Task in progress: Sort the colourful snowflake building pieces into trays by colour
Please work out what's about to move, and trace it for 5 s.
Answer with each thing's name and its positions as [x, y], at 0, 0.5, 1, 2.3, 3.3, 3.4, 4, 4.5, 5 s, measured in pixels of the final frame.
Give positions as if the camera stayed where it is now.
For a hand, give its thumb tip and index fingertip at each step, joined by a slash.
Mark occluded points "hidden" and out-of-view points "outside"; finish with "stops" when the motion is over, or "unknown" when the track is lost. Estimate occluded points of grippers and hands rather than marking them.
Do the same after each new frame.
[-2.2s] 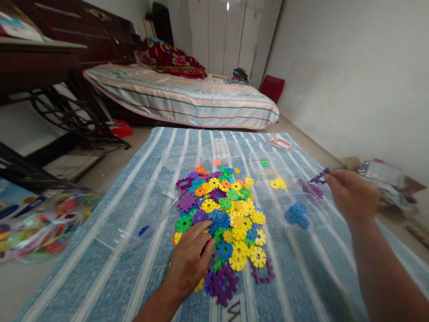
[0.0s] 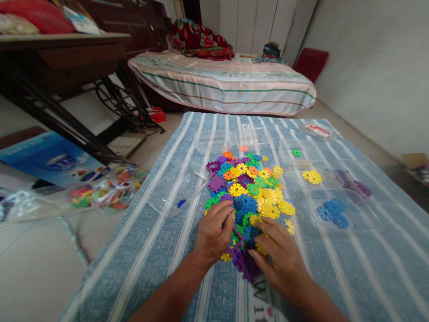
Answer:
purple square frame piece: [247, 265] [238, 252] [334, 182] [345, 177] [345, 177] [345, 177] hidden hidden hidden
green snowflake piece: hidden hidden hidden hidden [246, 219] [246, 219] [252, 210] [304, 154] [304, 154]
left hand: [232, 215]/[236, 212] [227, 212]/[230, 210] [227, 211]/[229, 208] [222, 210]/[221, 202] [224, 211]/[226, 206] [224, 210]/[226, 207] stops
right hand: [256, 249]/[254, 242] [229, 252]/[235, 231] [324, 195]/[337, 182] [255, 224]/[253, 220] [272, 205]/[267, 201] [257, 215]/[251, 208] [260, 206]/[260, 212] [287, 181]/[283, 181] [253, 229]/[247, 226]

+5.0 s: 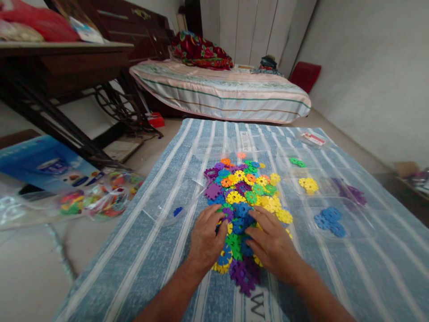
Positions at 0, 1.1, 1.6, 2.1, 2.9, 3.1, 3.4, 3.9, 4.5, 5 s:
green snowflake piece: [247, 243] [298, 160] [298, 160] [298, 160] [298, 160] hidden hidden hidden hidden hidden
blue snowflake piece: hidden [241, 209] [241, 209] [244, 212] [337, 213] [334, 216] [334, 216] hidden hidden hidden
blue snowflake piece: hidden hidden hidden hidden hidden [247, 215] [247, 215] [246, 216] [335, 215] [321, 218]
right hand: [251, 239]/[246, 236] [280, 185]/[277, 188] [252, 208]/[249, 203] [247, 215]/[245, 209] [322, 206]/[327, 206] [293, 215]/[293, 213] [262, 223]/[259, 218] [247, 218]/[245, 212] [319, 206]/[323, 206] [264, 216]/[267, 215]

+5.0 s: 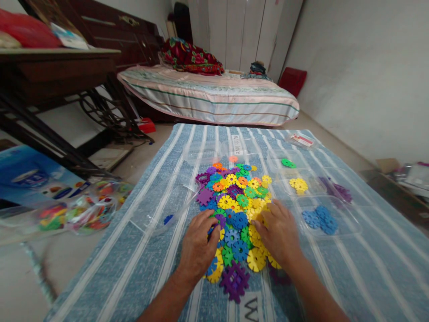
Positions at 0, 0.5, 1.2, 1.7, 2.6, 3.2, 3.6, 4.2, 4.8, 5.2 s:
purple square gear piece: [235, 282] [235, 282] [235, 282] [235, 282] [235, 282] [235, 282] [235, 282] [233, 278] [302, 211] [336, 185]
yellow snowflake piece: [259, 215] [262, 211] [289, 183] [289, 183] [289, 183] [289, 183] hidden hidden hidden hidden
yellow snowflake piece: hidden hidden [259, 206] [258, 208] [297, 184] [297, 184] hidden hidden hidden hidden
blue snowflake piece: hidden hidden hidden hidden [240, 222] [248, 219] [331, 219] [322, 215] hidden hidden
right hand: [256, 219]/[260, 218] [260, 217]/[258, 222] [261, 212]/[263, 205] [253, 223]/[253, 220] [240, 219]/[240, 215] [253, 215]/[253, 217] [316, 212]/[320, 211] [227, 295]/[232, 267] [300, 224]/[299, 212] [336, 171]/[342, 172]

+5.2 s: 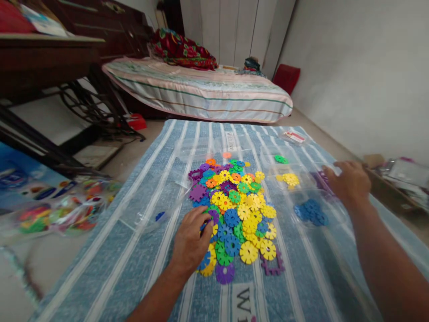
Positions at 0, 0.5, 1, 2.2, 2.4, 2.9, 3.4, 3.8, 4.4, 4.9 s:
blue snowflake piece: [232, 245] [234, 243] [230, 233] [310, 210] hidden hidden hidden hidden hidden hidden
yellow snowflake piece: hidden hidden hidden [251, 238] [262, 225] [282, 173] stops
yellow snowflake piece: hidden hidden hidden hidden hidden [249, 229] [248, 227] [256, 207] [288, 182] [288, 182]
yellow snowflake piece: hidden hidden hidden hidden hidden hidden hidden [248, 231] [248, 229] [254, 210]
right hand: [324, 166]/[330, 167] [238, 250]/[236, 238] [240, 243]/[234, 242] [252, 256]/[244, 254] [264, 230]/[258, 229] [255, 229]/[254, 220] [251, 236]/[245, 233] [267, 217]/[262, 214] [250, 239]/[246, 231] [266, 217]/[262, 214]

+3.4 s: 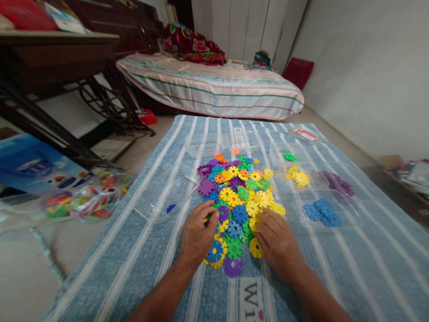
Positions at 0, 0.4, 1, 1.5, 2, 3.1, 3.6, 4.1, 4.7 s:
yellow snowflake piece: [257, 223] [266, 203] [300, 180] [300, 180] hidden hidden hidden hidden hidden
yellow snowflake piece: hidden [257, 226] [256, 224] [263, 206] [300, 181] [300, 181] hidden hidden hidden
blue snowflake piece: [215, 252] [215, 252] [215, 252] [215, 252] [215, 252] [334, 214] [324, 213] hidden hidden
yellow snowflake piece: hidden hidden hidden hidden hidden hidden [222, 234] [239, 228] [300, 176]
right hand: [259, 231]/[254, 228] [277, 214]/[272, 211] [258, 234]/[255, 227] [276, 214]/[271, 211] [228, 250]/[228, 236] [320, 209]/[322, 205] [213, 266]/[213, 248] [250, 231]/[241, 230] [265, 228]/[261, 223]

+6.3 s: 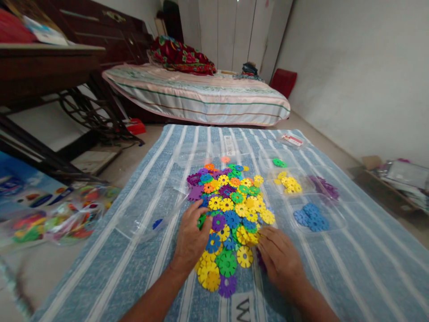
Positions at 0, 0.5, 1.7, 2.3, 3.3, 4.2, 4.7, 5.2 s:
purple square frame piece: [269, 269] [269, 269] [321, 198] [323, 185] [323, 185] [323, 185] [323, 185] hidden
yellow snowflake piece: [255, 237] [289, 183] [290, 181] [290, 181] hidden hidden hidden hidden
green snowflake piece: hidden [250, 223] [250, 223] [250, 223] [250, 223] [248, 222] [249, 227] [276, 160]
right hand: [264, 248]/[255, 242] [290, 197]/[286, 195] [317, 208]/[318, 203] [279, 232]/[274, 229] [294, 227]/[286, 222] [255, 232]/[251, 231] [261, 234]/[254, 235] [280, 161]/[280, 159]

